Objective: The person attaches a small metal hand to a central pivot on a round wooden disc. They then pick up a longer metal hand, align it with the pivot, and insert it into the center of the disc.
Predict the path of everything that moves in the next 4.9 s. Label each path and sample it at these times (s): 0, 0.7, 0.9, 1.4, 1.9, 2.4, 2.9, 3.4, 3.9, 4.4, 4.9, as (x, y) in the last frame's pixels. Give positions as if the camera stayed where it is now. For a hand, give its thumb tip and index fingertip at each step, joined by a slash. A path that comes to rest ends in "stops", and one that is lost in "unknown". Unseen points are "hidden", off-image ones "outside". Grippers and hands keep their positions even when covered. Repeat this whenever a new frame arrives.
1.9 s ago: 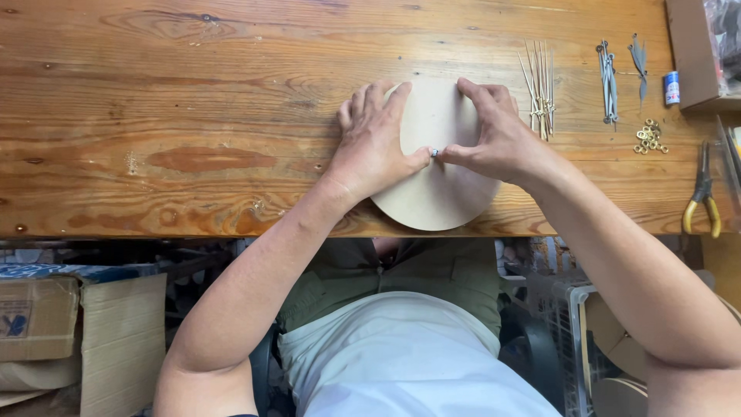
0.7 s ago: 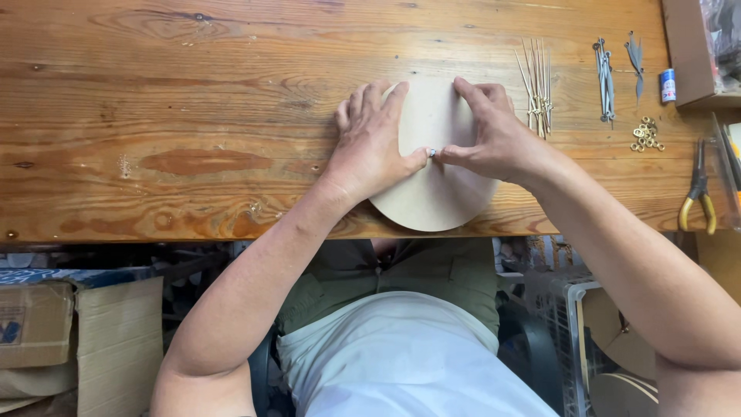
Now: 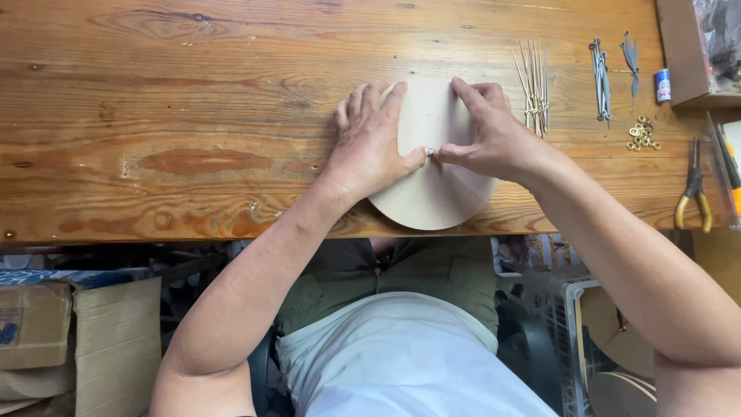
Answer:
round wooden disc: (431, 154) (431, 154) (431, 154) (442, 151) (439, 179) (438, 186) (440, 188) (440, 190) (442, 194) (423, 190) (399, 225)
short black clock hand: (433, 153) (437, 153) (455, 152) (464, 139) (465, 170) (466, 179) (467, 181) (466, 182) (466, 185) (454, 189) (423, 228)
left hand: (424, 155)/(403, 89) (426, 152)/(403, 87) (433, 160)/(403, 87) (392, 223)/(384, 100) (382, 242)/(365, 119) (378, 245)/(360, 127) (380, 250)/(362, 128) (381, 254)/(366, 133) (380, 254)/(366, 133) (332, 228)/(340, 119) (279, 195)/(338, 134)
right hand: (438, 161)/(457, 88) (440, 153)/(457, 84) (470, 117)/(472, 82) (497, 109)/(482, 87) (511, 152)/(492, 126) (519, 157)/(494, 135) (520, 160)/(494, 137) (518, 160)/(494, 136) (518, 163)/(496, 136) (526, 197)/(503, 163) (500, 280)/(508, 226)

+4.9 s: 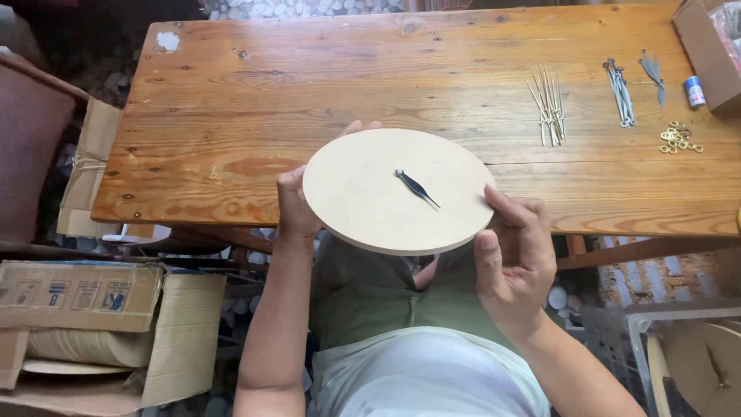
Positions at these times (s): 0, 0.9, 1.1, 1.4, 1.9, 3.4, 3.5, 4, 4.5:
round wooden disc: (399, 190) (394, 204) (404, 187) (419, 162) (429, 152) stops
short black clock hand: (416, 188) (399, 205) (407, 189) (426, 170) (437, 161) stops
left hand: (306, 161)/(354, 124) (314, 162)/(361, 135) (325, 161)/(356, 125) (353, 153)/(368, 123) (388, 121)/(381, 106) (432, 147)/(388, 114) (431, 148)/(389, 115) (430, 149)/(388, 115) (409, 135)/(389, 110)
right hand: (488, 234)/(496, 190) (445, 271)/(471, 238) (453, 243)/(471, 207) (472, 195)/(474, 180) (469, 193)/(476, 184) (438, 150)/(450, 152) (438, 149)/(451, 151) (440, 150)/(450, 153) (494, 131)/(509, 118)

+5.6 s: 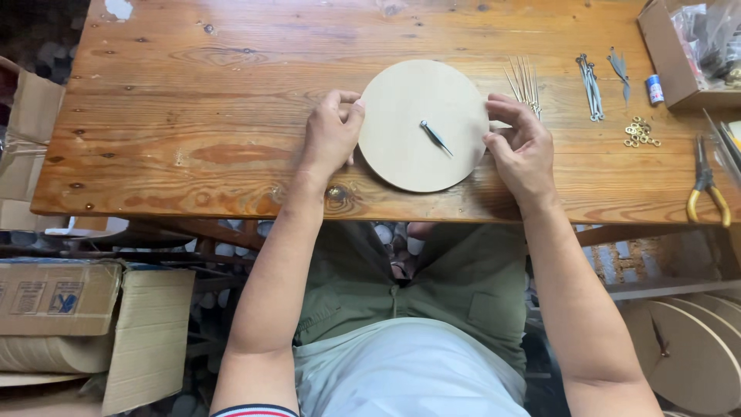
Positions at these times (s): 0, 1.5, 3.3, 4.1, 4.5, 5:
round wooden disc: (423, 125) (414, 143) stops
left hand: (358, 106)/(360, 102) (352, 104)/(337, 140) (358, 117)/(337, 137) (470, 121)/(458, 132) (447, 108)/(441, 125) (370, 77)/(371, 77)
right hand: (485, 133)/(488, 105) (581, 90)/(579, 91) unknown

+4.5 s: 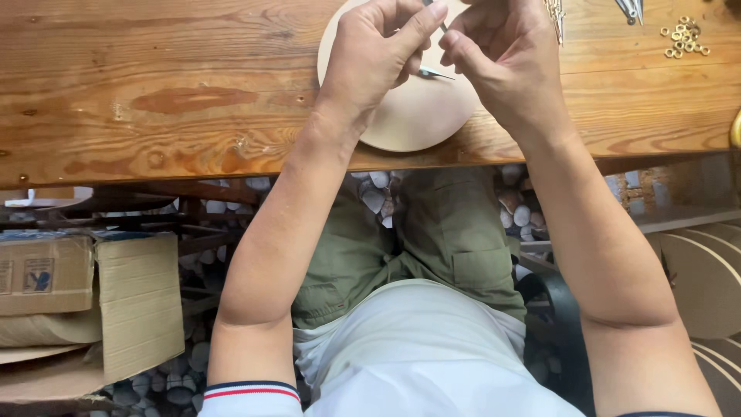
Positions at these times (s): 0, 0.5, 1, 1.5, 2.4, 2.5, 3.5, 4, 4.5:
long black clock hand: (438, 17) (426, 11) (428, 11) (415, 13) (397, 10) (395, 11) (403, 2) outside outside
left hand: (442, 6)/(435, 33) outside (413, 10)/(407, 3) (419, 19)/(400, 49) outside/(383, 20) outside/(376, 17) outside/(368, 9) outside/(371, 7) outside
right hand: (441, 32)/(466, 14) (448, 45)/(458, 15) outside/(444, 8) outside (405, 16)/(411, 28) (415, 18)/(421, 32) outside/(441, 12) outside/(444, 4) outside

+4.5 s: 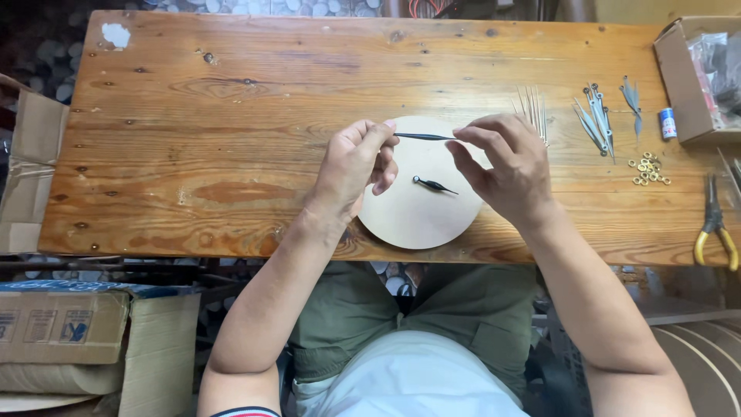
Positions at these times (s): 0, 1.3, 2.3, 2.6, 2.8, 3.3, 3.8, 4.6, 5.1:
long black clock hand: (421, 137) (435, 141) (433, 144) (431, 148) (430, 151) (428, 151) (436, 151) stops
left hand: (393, 125)/(395, 142) (409, 151)/(406, 146) (393, 156)/(396, 157) (398, 156)/(401, 160) (403, 157)/(403, 158) (417, 155)/(402, 154) (432, 157)/(429, 149) stops
right hand: (454, 141)/(452, 130) (468, 134)/(470, 129) (473, 133)/(484, 111) (449, 149)/(454, 128) (448, 143)/(452, 136) (450, 143)/(454, 142) (450, 147)/(451, 150) (451, 145)/(453, 146) (452, 143)/(456, 143)

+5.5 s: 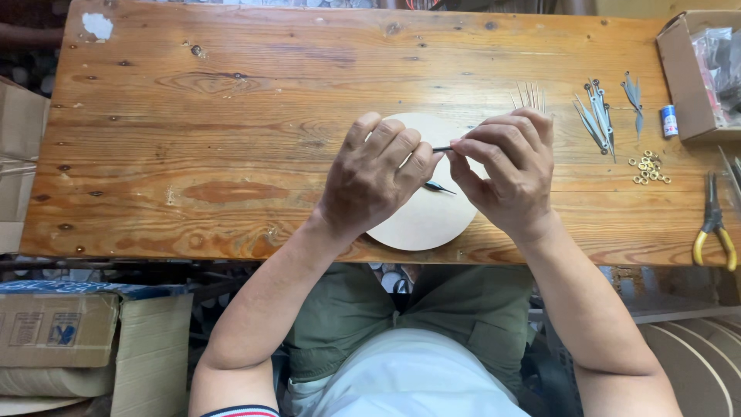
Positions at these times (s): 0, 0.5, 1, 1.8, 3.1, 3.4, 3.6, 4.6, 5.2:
long black clock hand: (440, 149) (443, 148) (435, 148) (435, 152) (443, 156) (446, 156) (445, 157) (441, 158) (433, 112)
left hand: (439, 152)/(428, 149) (426, 152)/(432, 149) (412, 143)/(419, 148) (415, 148)/(422, 153) (441, 154)/(441, 156) (437, 155)/(438, 160) (444, 159)/(443, 161) (410, 170)/(411, 148) (398, 119)/(400, 117)
right hand: (449, 143)/(453, 145) (460, 141)/(465, 140) (485, 140)/(484, 140) (471, 143)/(473, 144) (464, 150)/(462, 152) (476, 149)/(475, 144) (462, 153)/(454, 158) (481, 148)/(480, 161) (462, 125)/(478, 85)

